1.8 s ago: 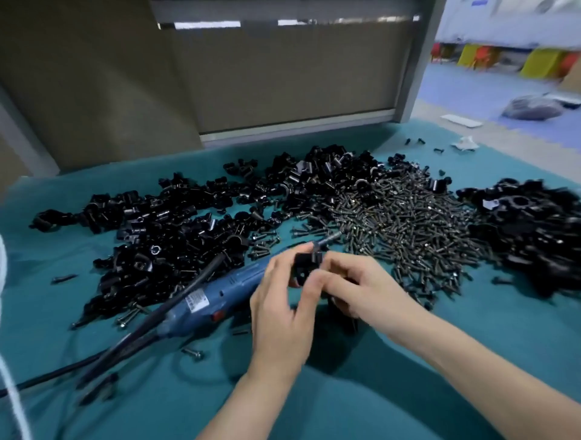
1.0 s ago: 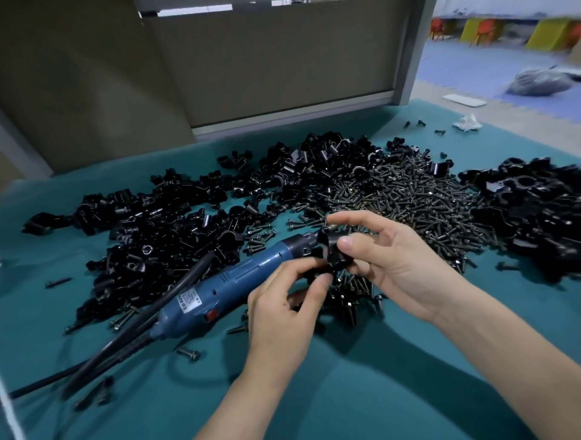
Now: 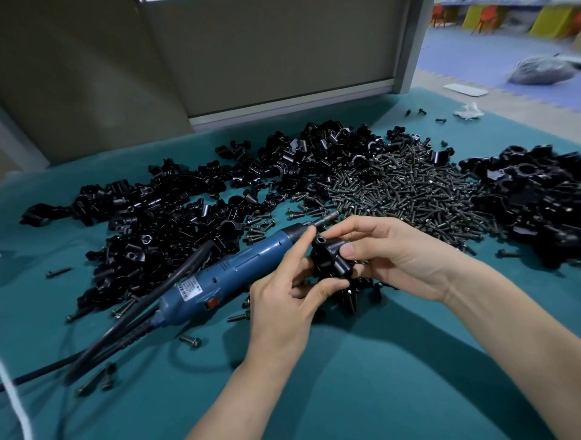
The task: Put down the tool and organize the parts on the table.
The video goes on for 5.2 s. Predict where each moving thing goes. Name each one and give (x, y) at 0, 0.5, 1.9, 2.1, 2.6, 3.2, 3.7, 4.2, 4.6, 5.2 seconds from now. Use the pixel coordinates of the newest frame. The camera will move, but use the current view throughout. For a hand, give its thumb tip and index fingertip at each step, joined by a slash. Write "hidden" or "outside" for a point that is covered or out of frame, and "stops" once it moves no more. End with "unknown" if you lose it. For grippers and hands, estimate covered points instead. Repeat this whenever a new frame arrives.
black clamp body: (331, 259) (332, 261) (343, 259) (346, 258) (341, 261) (334, 251) (354, 250) (317, 273) (323, 268) (325, 275)
black clamp cap: hidden hidden hidden hidden hidden hidden hidden (350, 232) (355, 233) (362, 234)
left hand: (355, 282)/(315, 220) (342, 280)/(317, 230) (338, 262)/(333, 246) (352, 266)/(336, 234) (350, 264)/(340, 231) (348, 258)/(335, 222) (371, 284)/(362, 229) (316, 257)/(321, 259) (307, 270)/(306, 236) (340, 270)/(320, 239)
right hand: (340, 254)/(324, 238) (331, 244)/(312, 239) (336, 242)/(316, 248) (335, 234)/(318, 251) (342, 244)/(316, 254) (324, 246)/(321, 223) (350, 213)/(329, 230) (350, 215)/(341, 215) (322, 255)/(320, 246) (313, 258)/(314, 257)

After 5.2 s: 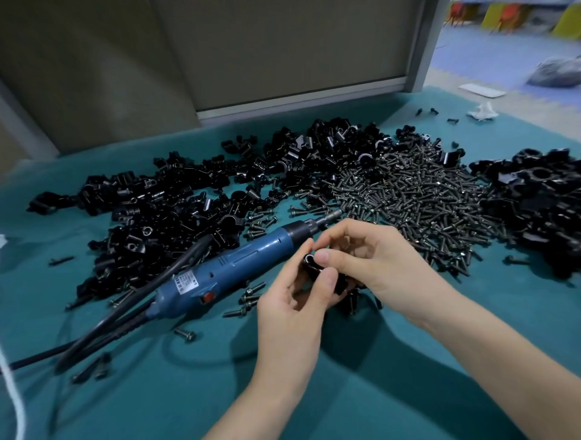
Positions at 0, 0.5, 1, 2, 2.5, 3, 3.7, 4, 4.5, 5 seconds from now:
black clamp body: (323, 274) (329, 276) (332, 279) (329, 282) (326, 276) (341, 279) (257, 335) (257, 345) (247, 334) (257, 323)
black clamp cap: (364, 235) (369, 236) hidden hidden hidden hidden hidden hidden hidden (268, 296)
left hand: (338, 270)/(320, 238) (331, 277)/(324, 242) (340, 283)/(326, 240) (349, 289)/(331, 244) (351, 288)/(311, 225) (365, 294)/(337, 241) (296, 334)/(254, 266) (295, 360)/(241, 265) (261, 346)/(213, 252) (271, 336)/(218, 260)
right hand: (311, 256)/(312, 256) (360, 235)/(343, 225) (353, 246)/(336, 239) (322, 267)/(334, 256) (320, 248)/(304, 259) (321, 235)/(334, 262) (232, 278)/(259, 309) (246, 308)/(239, 310) (261, 339)/(253, 308) (277, 306)/(253, 273)

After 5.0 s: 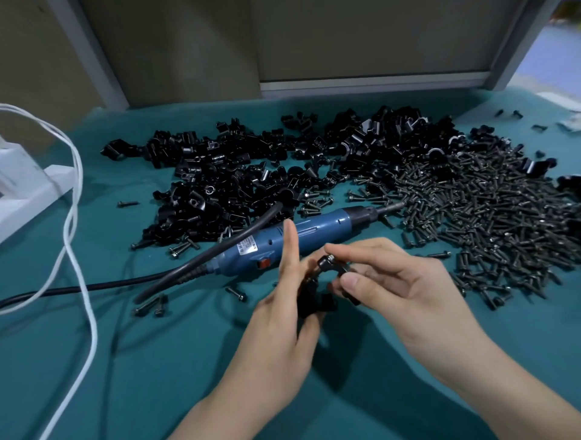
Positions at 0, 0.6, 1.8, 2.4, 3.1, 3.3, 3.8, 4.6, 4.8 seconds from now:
black clamp body: (315, 298) (321, 286) (313, 299) (302, 296) hidden hidden hidden hidden hidden
left hand: (320, 314)/(293, 227) (318, 305)/(289, 220) (308, 285)/(339, 276) (312, 283)/(332, 276) unknown
right hand: (345, 284)/(325, 247) (338, 287)/(323, 243) (323, 312)/(324, 270) (310, 248)/(275, 213) unknown

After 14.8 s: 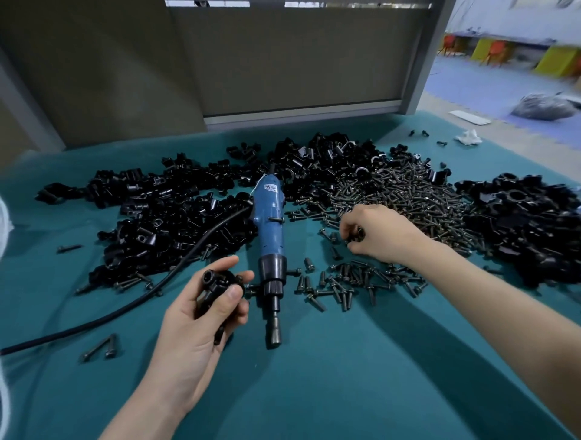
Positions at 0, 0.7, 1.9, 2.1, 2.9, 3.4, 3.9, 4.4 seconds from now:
black clamp body: (219, 294) (231, 298) (231, 299) (237, 298) (237, 302) (237, 305) (209, 287) (199, 285)
metal screw: (354, 235) (245, 257) (245, 280) (248, 279) (247, 284) (232, 277) (217, 270) (192, 267)
left hand: (247, 296)/(240, 265) (262, 298)/(257, 268) (257, 300)/(261, 268) (257, 310)/(260, 266) (260, 303)/(260, 273) (259, 303)/(258, 273) (223, 276)/(228, 260) (200, 276)/(221, 266)
right hand: (349, 241)/(341, 235) (250, 253)/(247, 244) (248, 280)/(254, 275) (248, 279)/(258, 276) (248, 283)/(266, 288) (249, 286)/(265, 291) (245, 250)/(242, 253) (284, 204)/(285, 204)

